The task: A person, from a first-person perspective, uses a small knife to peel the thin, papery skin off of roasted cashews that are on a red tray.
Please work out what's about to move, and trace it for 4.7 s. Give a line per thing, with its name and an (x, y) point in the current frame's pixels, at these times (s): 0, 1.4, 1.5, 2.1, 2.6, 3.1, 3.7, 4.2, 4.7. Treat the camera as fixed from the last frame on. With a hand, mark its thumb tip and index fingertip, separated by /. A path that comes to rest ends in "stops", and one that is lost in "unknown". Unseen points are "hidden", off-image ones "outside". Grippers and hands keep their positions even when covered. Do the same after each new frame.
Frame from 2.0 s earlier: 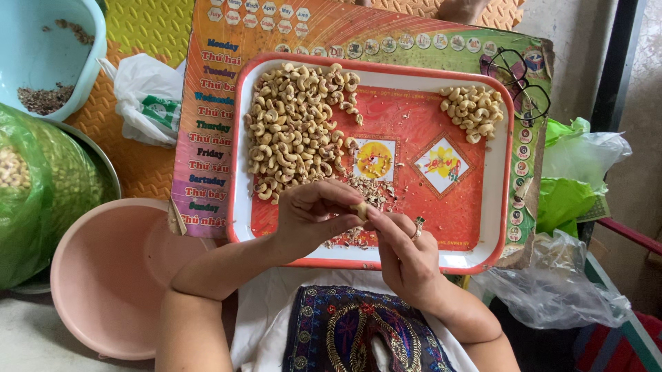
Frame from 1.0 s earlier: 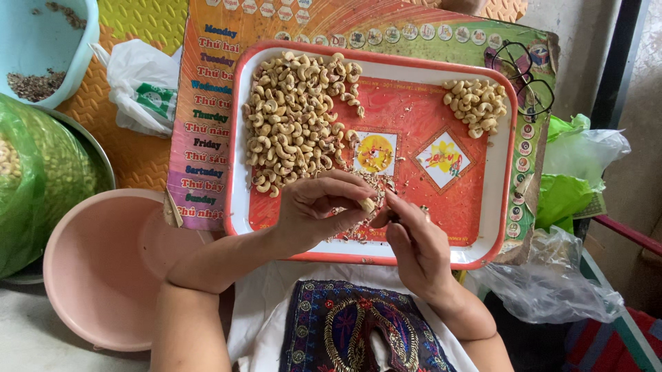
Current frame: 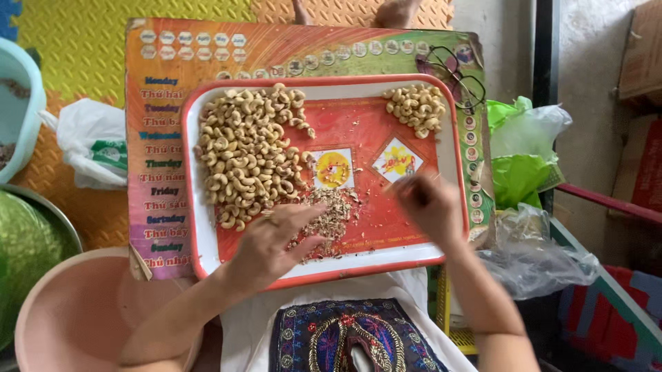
small dark-handled knife: (417, 193) (348, 170) (332, 159) (324, 145) (323, 181) (323, 229) (323, 241) (321, 245) hidden
cashew nut: hidden hidden hidden hidden (286, 192) (297, 210) (304, 231) stops
left hand: (326, 239)/(327, 211) (266, 141)/(272, 134) (250, 160)/(255, 156) (282, 172)/(285, 151) (275, 200)/(283, 179) (298, 229)/(296, 198) (306, 251)/(303, 217) stops
right hand: (400, 183)/(400, 188) (346, 177)/(340, 171) (332, 169)/(325, 158) (299, 162)/(298, 150) (357, 219)/(337, 199) (341, 236)/(322, 208) (340, 247)/(320, 225) (337, 249)/(309, 232) (332, 244)/(304, 232)

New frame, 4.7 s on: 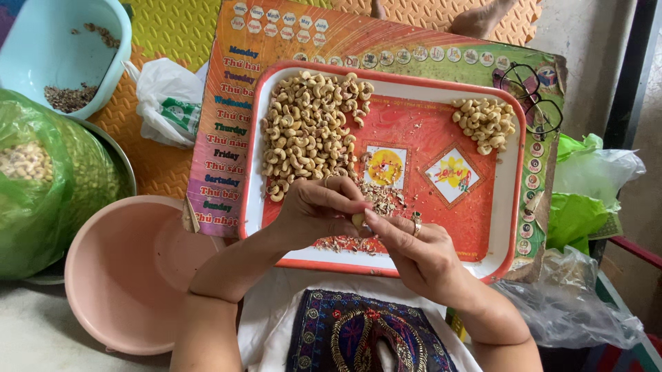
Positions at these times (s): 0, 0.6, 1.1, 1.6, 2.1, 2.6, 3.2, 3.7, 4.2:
small dark-handled knife: hidden hidden hidden (394, 221) (376, 224) (377, 225) (378, 226) (386, 224) (393, 223)
cashew nut: (359, 219) (359, 213) (366, 207) (369, 203) (365, 207) (365, 209) (365, 211) (365, 207) (370, 209)
left hand: (360, 235)/(369, 206) (360, 227)/(363, 199) (367, 221)/(368, 195) (366, 218)/(370, 192) (363, 211)/(366, 196) (362, 212)/(364, 201) (360, 216)/(362, 204) (358, 210)/(362, 197) (364, 207)/(371, 197)
right hand: (385, 237)/(363, 219) (386, 227)/(362, 213) (390, 219)/(366, 207) (406, 229)/(395, 200) (384, 228)/(366, 204) (387, 230)/(368, 209) (387, 231)/(368, 206) (393, 226)/(373, 211) (398, 226)/(379, 209)

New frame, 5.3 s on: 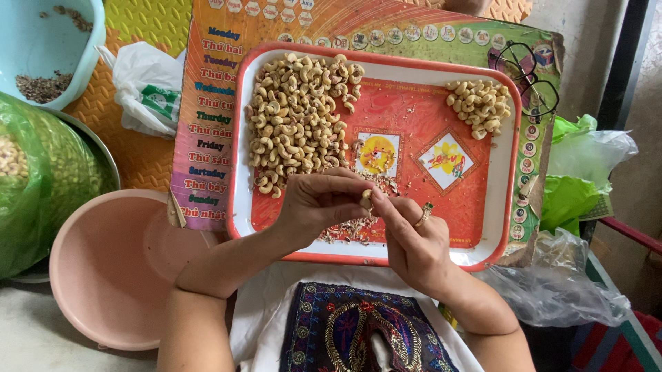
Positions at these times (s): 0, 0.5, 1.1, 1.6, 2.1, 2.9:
small dark-handled knife: hidden (381, 205) (384, 211) (387, 215) (384, 217) (382, 219)
left hand: (366, 215)/(371, 186) (362, 202)/(372, 184) (362, 208)/(372, 192) (368, 213)/(374, 193) (368, 219)/(372, 197) (368, 211)/(367, 194)
right hand: (394, 214)/(372, 193) (395, 217)/(378, 187) (400, 214)/(376, 191) (392, 219)/(376, 195) (392, 224)/(377, 198) (388, 226)/(378, 198)

